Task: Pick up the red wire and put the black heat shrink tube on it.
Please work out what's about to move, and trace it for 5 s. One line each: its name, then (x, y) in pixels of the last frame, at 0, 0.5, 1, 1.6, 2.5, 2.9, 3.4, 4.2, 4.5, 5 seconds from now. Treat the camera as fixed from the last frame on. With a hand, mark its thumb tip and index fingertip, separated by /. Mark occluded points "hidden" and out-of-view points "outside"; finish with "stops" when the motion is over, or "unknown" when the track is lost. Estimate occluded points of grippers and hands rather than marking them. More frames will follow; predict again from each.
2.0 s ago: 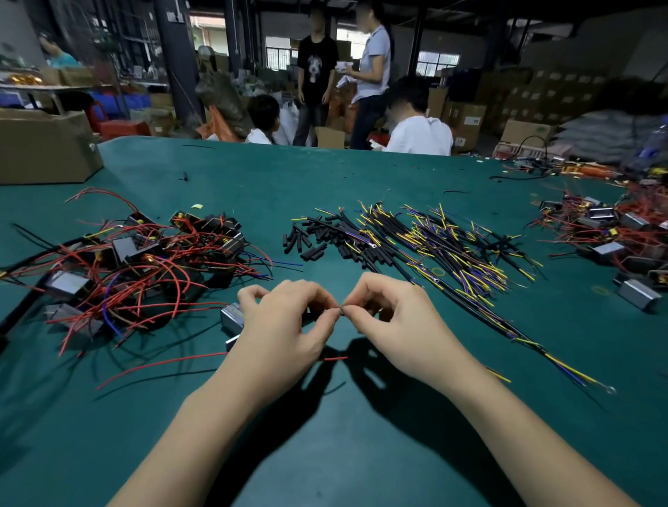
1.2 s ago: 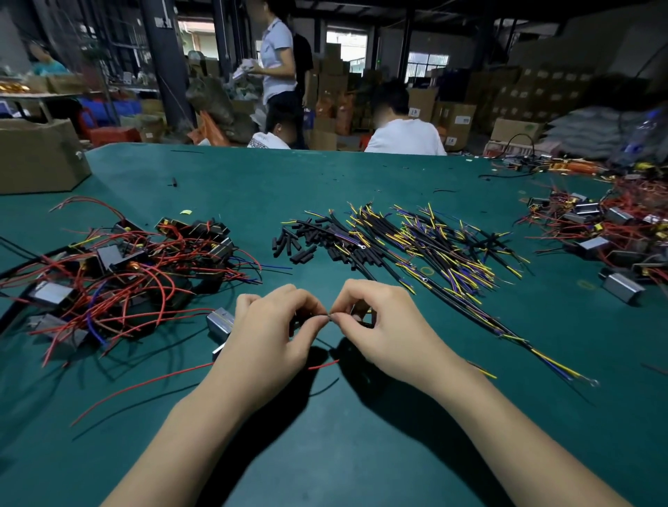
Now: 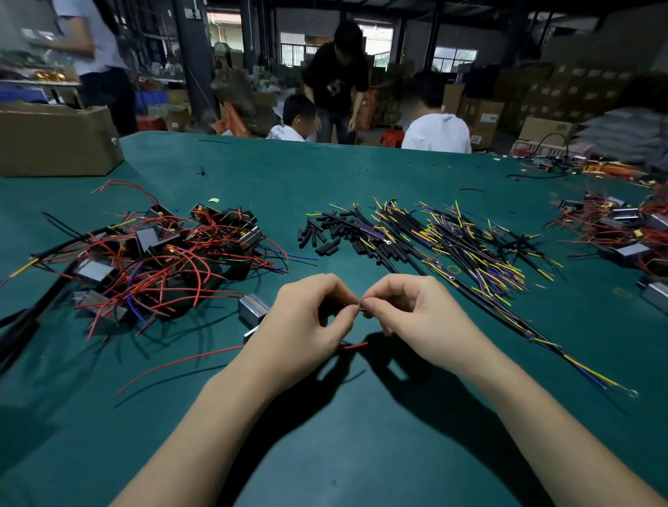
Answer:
black sleeved cable with yellow and purple wires: hidden (372, 316) (399, 315) (397, 307) (418, 315) (395, 308) (398, 301) (403, 309) (428, 318) (417, 320)
left hand: (360, 306)/(362, 311) (360, 319)/(357, 316) (356, 300)/(353, 316) (366, 309)/(356, 317) (352, 316)/(356, 317) (351, 301)/(353, 311) (349, 295)/(348, 302) (356, 304)/(357, 310) (348, 298)/(350, 307) (343, 289)/(347, 296)
right hand: (361, 300)/(360, 311) (363, 310)/(365, 319) (364, 305)/(366, 312) (361, 300)/(363, 311) (361, 304)/(354, 300) (363, 299)/(364, 305) (363, 297)/(354, 304) (356, 312)/(360, 317) (369, 305)/(369, 313) (354, 295)/(355, 289)

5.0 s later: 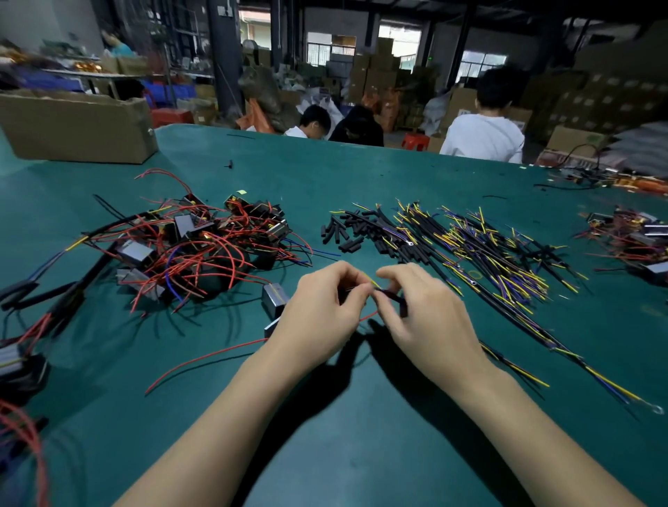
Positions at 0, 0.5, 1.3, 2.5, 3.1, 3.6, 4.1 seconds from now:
black sleeved cable with yellow and purple wires: (438, 319) (427, 311) (428, 305) (424, 305) (421, 301) (427, 306) (425, 313)
left hand: (368, 284)/(371, 291) (369, 280)/(375, 290) (375, 283)/(379, 293) (366, 288)/(381, 292) (369, 288)/(381, 292) (376, 290)/(378, 296) (374, 299)/(379, 304)
right hand: (377, 290)/(378, 285) (383, 291)/(381, 293) (385, 293)/(375, 292) (377, 290)/(372, 290) (383, 290)/(377, 283) (381, 288)/(377, 296) (379, 297)/(381, 305)

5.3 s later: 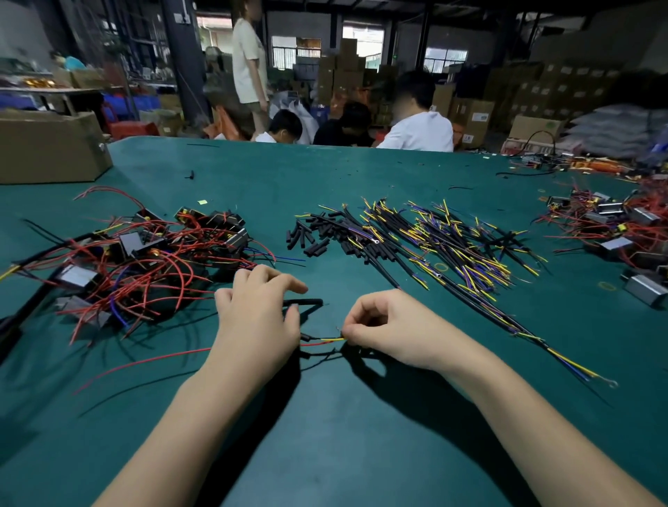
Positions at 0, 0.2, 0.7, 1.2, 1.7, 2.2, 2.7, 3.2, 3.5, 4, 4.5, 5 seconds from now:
silver module with red and black wires: hidden hidden hidden (229, 315) (227, 308) (222, 306) (224, 306) (222, 305) (223, 304) (220, 305) (227, 310) (226, 312)
black sleeved cable with yellow and purple wires: (381, 339) (381, 342) (390, 325) (391, 312) (389, 307) (384, 305) (379, 305) (378, 301) (381, 307) (386, 306) (385, 314) (386, 318)
left hand: (296, 296)/(307, 279) (306, 301)/(311, 284) (293, 287)/(304, 269) (306, 280)/(306, 285) (322, 278)/(327, 288) (315, 285)/(327, 292) (318, 283)/(325, 298) (329, 290)/(325, 300) (326, 291)/(325, 307) (330, 292)/(316, 307) (327, 303)/(332, 306) (332, 308)/(332, 314)
right hand: (341, 329)/(344, 337) (340, 331)/(346, 340) (354, 307)/(354, 315) (350, 294)/(350, 300) (346, 292)/(346, 298) (339, 299)/(339, 305) (334, 298)/(330, 302) (331, 297)/(328, 299) (332, 299)/(330, 302) (335, 295)/(338, 305) (336, 309)/(339, 311) (334, 311)/(336, 313)

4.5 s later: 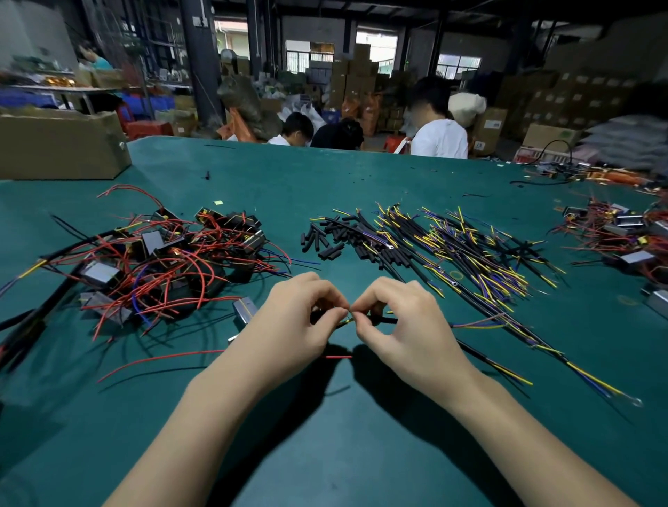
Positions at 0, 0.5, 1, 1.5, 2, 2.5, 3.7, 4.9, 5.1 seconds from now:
black sleeved cable with yellow and purple wires: (402, 322) (403, 326) (404, 321) (404, 308) (402, 308) (399, 311) (410, 340) (413, 335) (408, 334)
left hand: (343, 308)/(348, 312) (347, 314)/(349, 320) (359, 311)/(351, 308) (349, 302)/(349, 312) (349, 299)/(352, 303) (356, 304)/(357, 309) (350, 319)/(350, 327) (341, 314)/(332, 310) (326, 314)/(329, 316)
right hand: (352, 315)/(356, 317) (351, 316)/(352, 318) (357, 310)/(354, 315) (362, 299)/(366, 310) (359, 302)/(354, 308) (351, 309)/(357, 316) (350, 323)/(359, 330) (358, 310)/(357, 322) (358, 314)/(357, 323)

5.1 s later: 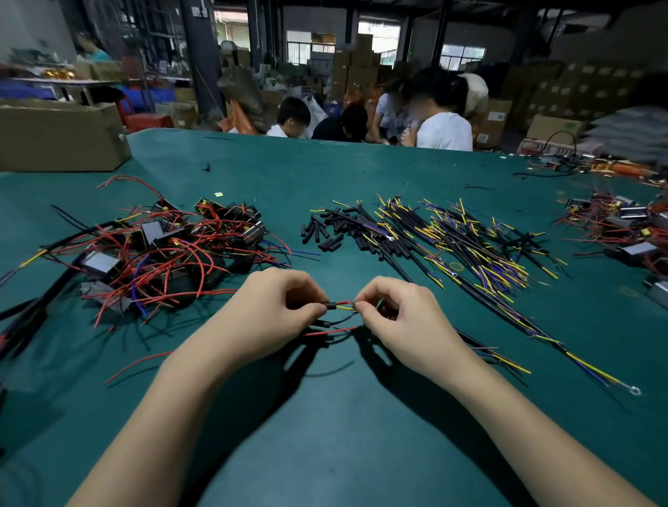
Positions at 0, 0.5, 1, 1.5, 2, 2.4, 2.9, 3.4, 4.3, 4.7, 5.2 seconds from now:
black sleeved cable with yellow and purple wires: (407, 324) (404, 316) (405, 307) (405, 311) (409, 307) (407, 307) (406, 306) (403, 302) (401, 306) (403, 306) (402, 311)
left hand: (325, 304)/(328, 306) (341, 303)/(348, 302) (348, 300)/(357, 297) (352, 293)/(342, 299) (363, 309)/(337, 308) (342, 309)/(337, 306) (356, 299)/(349, 297) (357, 297)/(357, 298) (355, 296)/(348, 294) (355, 301)/(351, 300) (355, 308)/(351, 310)
right hand: (357, 304)/(357, 313) (362, 309)/(353, 306) (363, 308)/(358, 300) (358, 309)/(366, 306) (367, 301)/(373, 308) (365, 305)/(375, 314) (363, 305)/(375, 315) (363, 298)/(368, 310) (360, 304)/(359, 309) (359, 304)/(361, 312) (358, 309)/(358, 316)

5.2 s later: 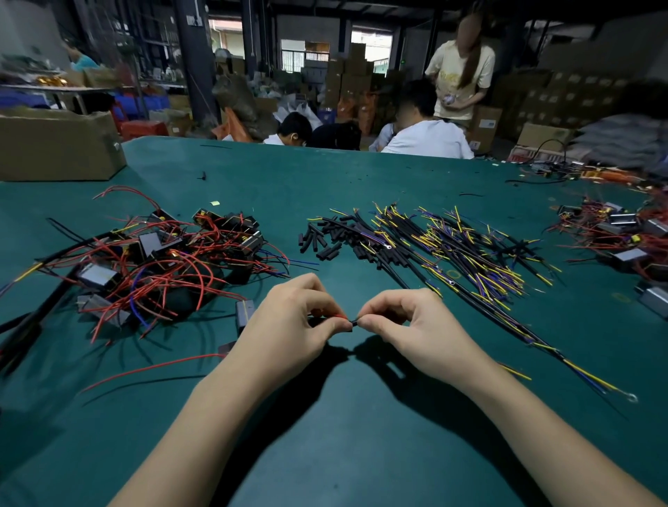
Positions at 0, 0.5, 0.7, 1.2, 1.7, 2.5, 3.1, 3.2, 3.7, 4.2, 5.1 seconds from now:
silver module with red and black wires: (245, 316) (249, 311) (251, 310) (245, 317) (123, 348) outside outside stops
black sleeved cable with yellow and purple wires: (402, 322) (406, 311) (406, 305) (403, 301) (263, 229) (70, 253) (41, 274) stops
silver module with red and black wires: hidden hidden hidden hidden hidden hidden hidden (214, 228) (255, 171) (295, 246) (332, 199)
small dark module with red wires: hidden hidden hidden hidden hidden hidden hidden hidden (269, 199) (314, 290) (327, 287)
left hand: (355, 319)/(351, 321) (330, 283)/(338, 280) (347, 316)/(348, 294) (345, 305)/(345, 287) (211, 227)/(212, 229) (52, 320)/(32, 299) (213, 298)/(162, 237) (223, 301)/(166, 238) (239, 288)/(182, 239) (292, 265)/(290, 208) (277, 272)/(277, 275)
right hand: (357, 319)/(357, 326) (362, 303)/(361, 307) (365, 300)/(365, 302) (365, 297)/(364, 301) (305, 258)/(305, 235) (241, 304)/(236, 281) (227, 195)/(232, 220) (207, 213)/(234, 227) (292, 157)/(287, 185) (330, 243)/(328, 267) (394, 190)/(383, 199)

